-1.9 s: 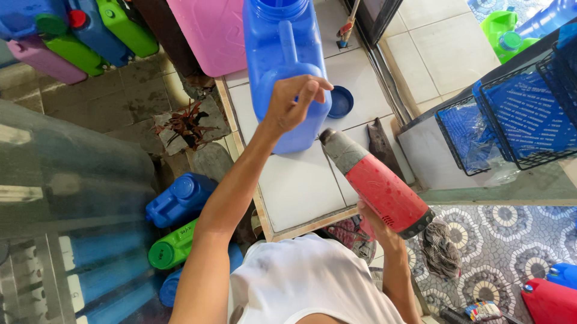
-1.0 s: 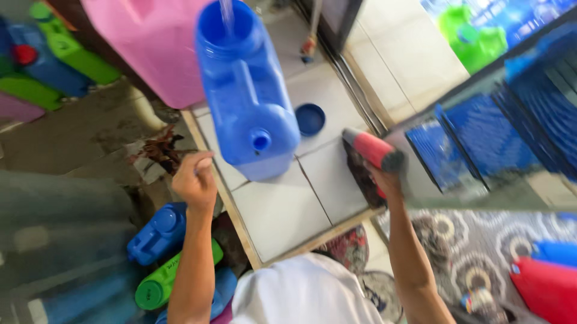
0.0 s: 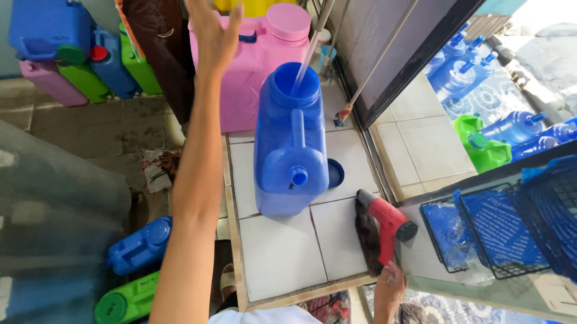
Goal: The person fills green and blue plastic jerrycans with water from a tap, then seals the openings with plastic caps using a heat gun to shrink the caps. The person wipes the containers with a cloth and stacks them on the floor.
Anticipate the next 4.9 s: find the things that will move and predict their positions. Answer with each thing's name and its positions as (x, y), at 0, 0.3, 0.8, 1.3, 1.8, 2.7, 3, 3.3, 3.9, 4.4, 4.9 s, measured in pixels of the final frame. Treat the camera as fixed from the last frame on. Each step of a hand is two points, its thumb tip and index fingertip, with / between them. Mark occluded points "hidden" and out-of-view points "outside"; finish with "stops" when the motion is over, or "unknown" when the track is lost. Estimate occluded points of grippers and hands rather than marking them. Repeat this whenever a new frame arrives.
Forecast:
blue printed shrink seal: hidden hidden hidden hidden (315, 233) (298, 182) (299, 183) (300, 184) (302, 188) (299, 191) (295, 191)
left hand: (242, 22)/outside (289, 153)/(289, 131) (306, 160)/(318, 149) (313, 176)/(324, 161) (320, 233)/(322, 225) (292, 190)/(289, 178) (284, 174)/(295, 162) (287, 181)/(296, 168) (293, 193)/(305, 171) (292, 197)/(304, 180) (288, 199)/(302, 180)
right hand: (387, 267)/(390, 261) (398, 265)/(398, 258) (491, 251)/(497, 235) (492, 245)/(508, 235) (329, 243)/(336, 222) (308, 183)/(312, 175) (314, 185)/(308, 168) (301, 202)/(312, 180) (309, 194)/(311, 189) (308, 193)/(311, 185) (306, 184)/(313, 174)

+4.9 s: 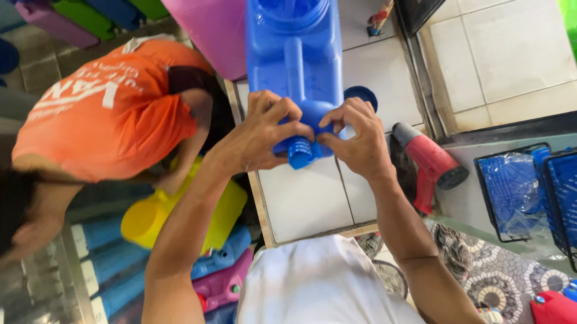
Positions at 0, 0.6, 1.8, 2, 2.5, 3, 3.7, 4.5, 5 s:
red heat gun: (430, 160) (430, 160) (430, 162) (429, 163) (432, 204) (418, 198) (419, 218) (417, 225) (420, 214)
left hand: (298, 160)/(311, 138) (293, 161)/(307, 145) (310, 134)/(305, 121) (309, 134)/(307, 121) (306, 141)/(303, 125) (311, 138)/(301, 123) (311, 136)/(327, 110) (301, 102)/(301, 67) (280, 118)/(300, 90)
right hand: (319, 139)/(325, 128) (382, 43)/(389, 17) (412, 167)/(427, 158) (406, 167)/(412, 164) (403, 213)/(404, 203) (394, 213)/(394, 199) (392, 226)/(395, 216) (388, 234)/(393, 225) (390, 225)/(394, 218)

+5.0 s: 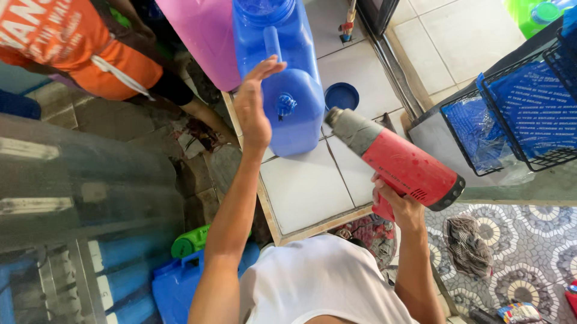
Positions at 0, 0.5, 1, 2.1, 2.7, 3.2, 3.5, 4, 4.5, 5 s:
red heat gun: (399, 162) (403, 150) (412, 140) (411, 135) (418, 141) (393, 193) (362, 190) (362, 184) (390, 180) (392, 186)
left hand: (263, 82)/(277, 62) (309, 85)/(310, 81) (304, 99)/(301, 75) (302, 129)/(302, 99) (286, 123)/(299, 94) (296, 80)/(308, 74) (316, 76)/(322, 62) (314, 81)/(320, 63) (285, 80)/(298, 72) (292, 113)/(296, 103)
right hand: (378, 182)/(381, 176) (390, 165)/(395, 168) (405, 170)/(418, 175) (400, 147)/(404, 139) (402, 153)/(406, 148) (364, 203)/(368, 198) (342, 202)/(343, 199) (345, 198)/(347, 196) (364, 193)/(365, 189) (371, 197)/(373, 192)

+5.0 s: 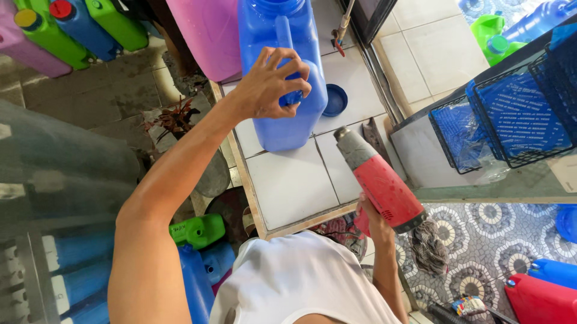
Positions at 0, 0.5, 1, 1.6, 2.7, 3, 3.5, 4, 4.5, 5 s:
red heat gun: (382, 183) (386, 179) (401, 149) (401, 146) (396, 141) stops
blue printed shrink seal: hidden hidden hidden hidden hidden hidden (416, 172) (293, 139) (298, 98) (295, 100)
left hand: (292, 105)/(299, 96) (297, 117)/(306, 101) (295, 118)/(298, 86) (293, 111)/(290, 96) (289, 98)/(277, 89) (279, 94)/(271, 91) (343, 177)/(340, 149) (292, 133)/(288, 127) (309, 104)/(294, 84) (296, 115)/(290, 87)
right hand: (362, 193)/(364, 188) (367, 190)/(368, 187) (387, 158)/(390, 160) (395, 174)/(404, 168) (521, 151)/(529, 139) (498, 138)/(534, 119) (427, 171)/(424, 178) (339, 171)/(335, 169) (387, 170)/(389, 167) (379, 152)/(383, 149)

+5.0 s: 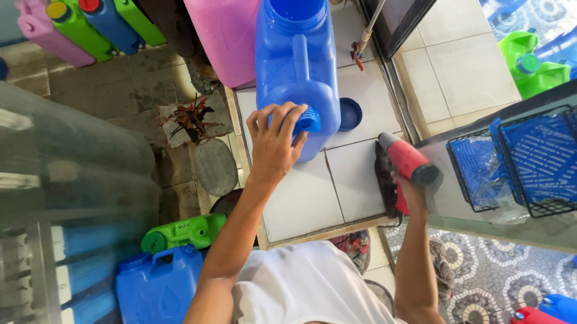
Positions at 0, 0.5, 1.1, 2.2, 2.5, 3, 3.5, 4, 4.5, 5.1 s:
red heat gun: (408, 160) (429, 178) (445, 115) (425, 197) (405, 187) (409, 177) (409, 161) (410, 182) stops
dark blue round lid: (349, 114) (349, 114) (349, 114) (349, 114) (349, 114) (349, 114) (349, 114) (349, 114) (346, 107) outside
left hand: (307, 134)/(302, 106) (304, 136)/(303, 106) (307, 141)/(294, 109) (317, 108)/(315, 85) (288, 100)/(290, 68) (315, 75)/(320, 66) (317, 112)/(307, 107) (316, 124)/(304, 115) (326, 128)/(299, 105) (324, 111)/(291, 82)
right hand: (391, 172)/(395, 169) (408, 198)/(408, 192) (432, 156)/(433, 150) (395, 211)/(399, 203) (380, 205)/(383, 195) (393, 191)/(395, 190) (394, 169)/(396, 171) (362, 139)/(369, 129) (338, 104)/(345, 99) (289, 27)/(286, 2)

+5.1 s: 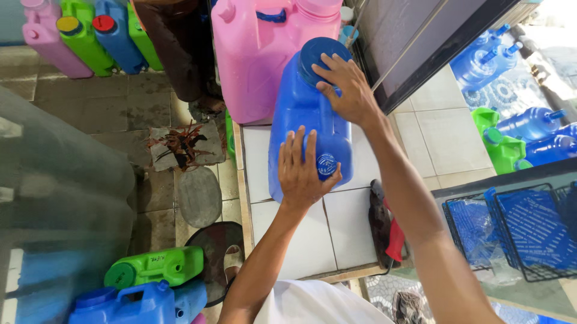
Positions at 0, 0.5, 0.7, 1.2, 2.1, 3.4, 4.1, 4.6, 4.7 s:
blue plastic jerrycan: (311, 121) (313, 118) (313, 137) (306, 145) (313, 149) (291, 138) (311, 175) (340, 246) (337, 245)
dark blue round lid: (325, 59) (324, 69) (356, 98) (356, 138) (345, 126) (392, 145) (375, 246) (361, 321) (360, 319)
left hand: (337, 161)/(311, 131) (325, 160)/(304, 127) (278, 148)/(279, 103) (276, 81)/(270, 54) (323, 103)/(314, 110) (371, 143)/(356, 115) (348, 221)/(326, 184) outside/(355, 285) outside/(345, 283)
right hand: (313, 83)/(313, 63) (313, 46)/(323, 43) (364, 68)/(375, 71) (342, 151)/(336, 125) (347, 148)/(343, 125) (381, 141)/(361, 129) (350, 213)/(331, 202) (358, 297)/(348, 278) (383, 310)/(389, 283)

